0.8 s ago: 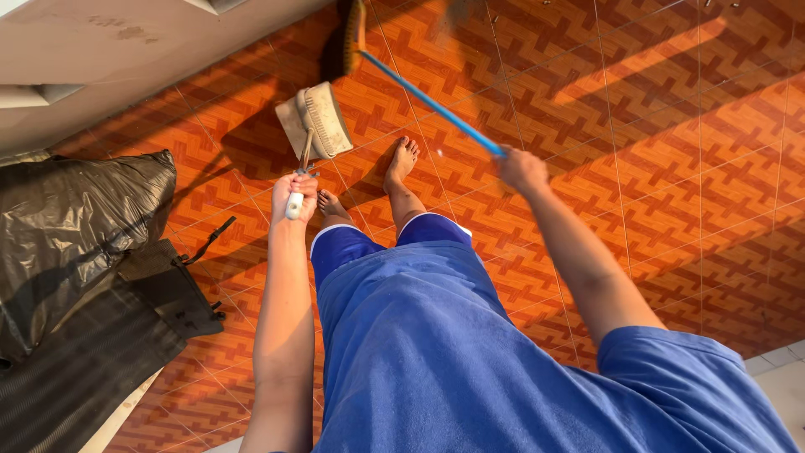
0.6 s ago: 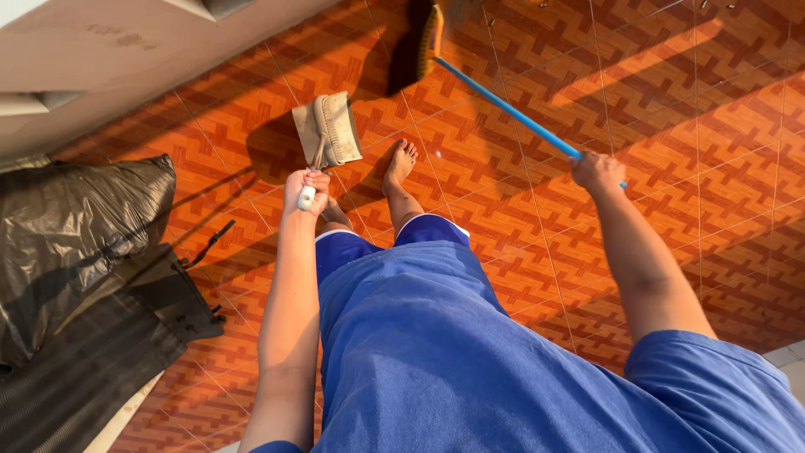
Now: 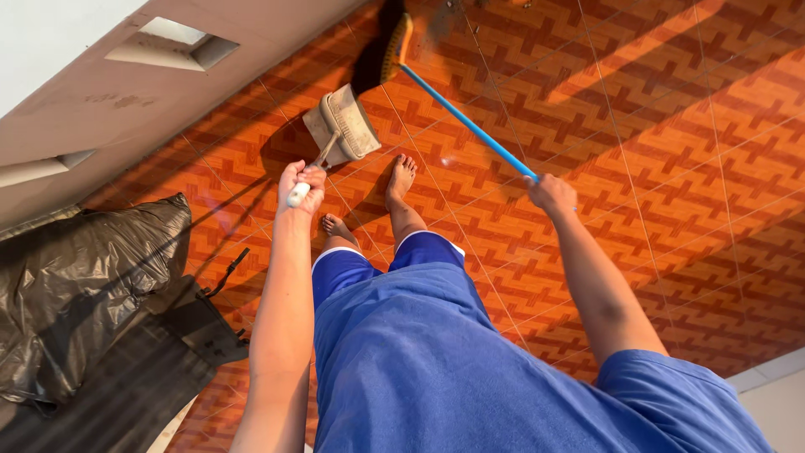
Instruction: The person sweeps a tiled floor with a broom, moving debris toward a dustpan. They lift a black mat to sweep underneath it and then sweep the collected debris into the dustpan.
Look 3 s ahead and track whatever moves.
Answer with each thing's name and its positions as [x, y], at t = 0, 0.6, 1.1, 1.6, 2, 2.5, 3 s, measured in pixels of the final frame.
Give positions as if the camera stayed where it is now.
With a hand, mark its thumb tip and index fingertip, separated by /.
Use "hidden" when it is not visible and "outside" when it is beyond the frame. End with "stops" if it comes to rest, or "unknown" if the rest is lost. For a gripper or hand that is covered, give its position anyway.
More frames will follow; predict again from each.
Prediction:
broom with blue handle and orange head: [450, 106] [456, 98] [480, 67] [468, 70] [439, 88] [594, 36] [492, 69]
beige long-handled dustpan: [341, 128] [371, 90] [373, 83] [362, 68] [359, 73] [397, 44] [416, 19]
left hand: [307, 150]/[307, 165] [332, 92]/[335, 101] [343, 70]/[344, 74] [315, 56]/[325, 66] [321, 43]/[332, 58] [380, 36]/[378, 40] [398, 10]/[392, 11]
right hand: [520, 172]/[538, 183] [503, 187]/[505, 200] [499, 155]/[503, 167] [501, 165]/[506, 180] [490, 171]/[498, 185] [592, 107]/[598, 117] [492, 159]/[496, 164]

